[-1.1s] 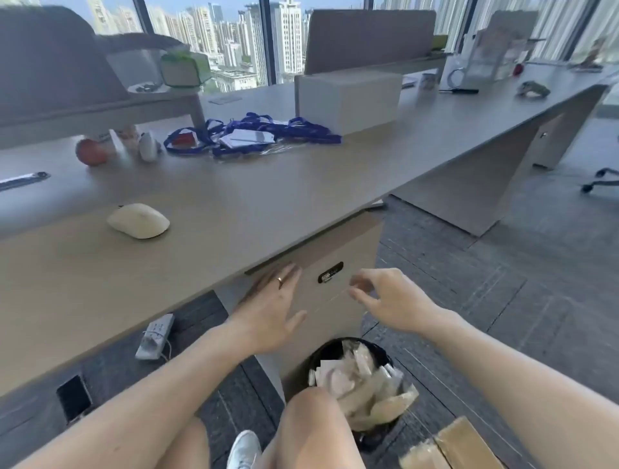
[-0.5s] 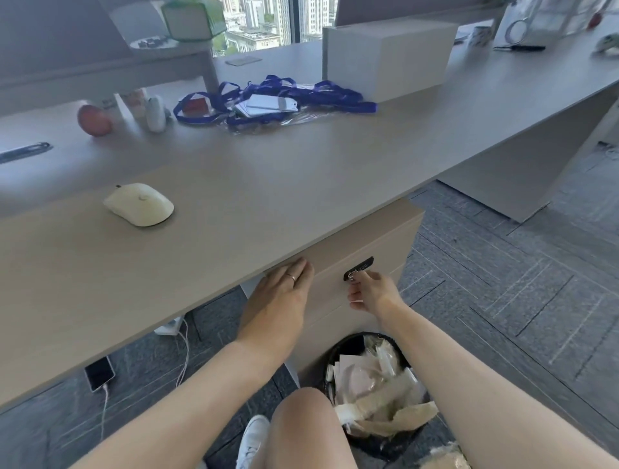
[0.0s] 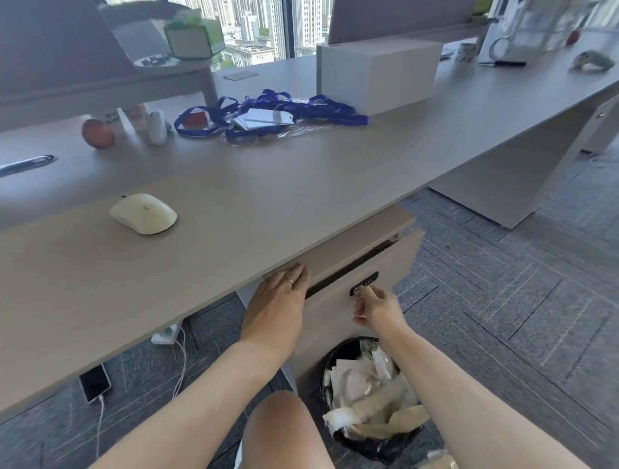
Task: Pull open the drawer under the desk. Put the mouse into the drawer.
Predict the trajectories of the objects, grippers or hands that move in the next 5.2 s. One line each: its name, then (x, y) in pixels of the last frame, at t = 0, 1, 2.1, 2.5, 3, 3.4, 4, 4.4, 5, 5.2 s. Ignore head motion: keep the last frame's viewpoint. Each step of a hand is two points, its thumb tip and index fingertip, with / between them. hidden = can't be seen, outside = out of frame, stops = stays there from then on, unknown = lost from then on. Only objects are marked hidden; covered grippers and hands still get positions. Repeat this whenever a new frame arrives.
light wooden drawer with black lock: (356, 288) (453, 395) (429, 394) stops
white computer mouse: (143, 214) (143, 214) (143, 214) (143, 214) (143, 214) (134, 211) (146, 215) (270, 201) (449, 255) (442, 268)
left hand: (284, 296)/(307, 254) (344, 339)/(306, 267) (334, 344)/(329, 279) (93, 272)/(93, 222) (38, 273)/(23, 243) (37, 266)/(23, 238) (37, 265)/(24, 242) (156, 274)/(147, 238) (377, 367)/(359, 281) (360, 383)/(341, 281)
right hand: (361, 292)/(355, 300) (464, 395)/(456, 410) (493, 353)/(493, 347) (274, 249)/(302, 240) (107, 223)/(120, 182) (120, 225)/(109, 196) (138, 229)/(124, 209) (267, 218)/(250, 191) (447, 268)/(434, 235) (441, 280)/(428, 247)

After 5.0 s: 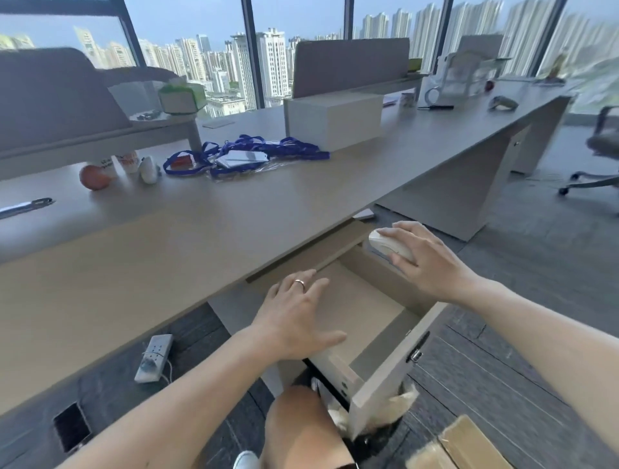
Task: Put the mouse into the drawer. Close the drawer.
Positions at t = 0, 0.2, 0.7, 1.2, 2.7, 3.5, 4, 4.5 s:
light wooden drawer with black lock: (395, 367) (395, 367) (395, 367) (395, 367) (401, 360) (340, 304) (318, 285) (318, 283)
white computer mouse: (392, 246) (389, 257) (363, 275) (346, 290) (357, 316) (357, 316) hidden hidden
left hand: (345, 332)/(327, 272) (335, 354)/(315, 277) (330, 345)/(312, 278) (329, 343)/(312, 283) (326, 339)/(285, 274) (306, 303)/(292, 278) (260, 306)/(288, 276) (255, 313)/(288, 278)
right hand: (391, 255)/(380, 232) (389, 266)/(378, 243) (361, 282)/(351, 262) (350, 303)/(335, 289) (401, 322)/(424, 328) (355, 279)/(359, 281) (333, 271)/(331, 268) (328, 277)/(328, 267)

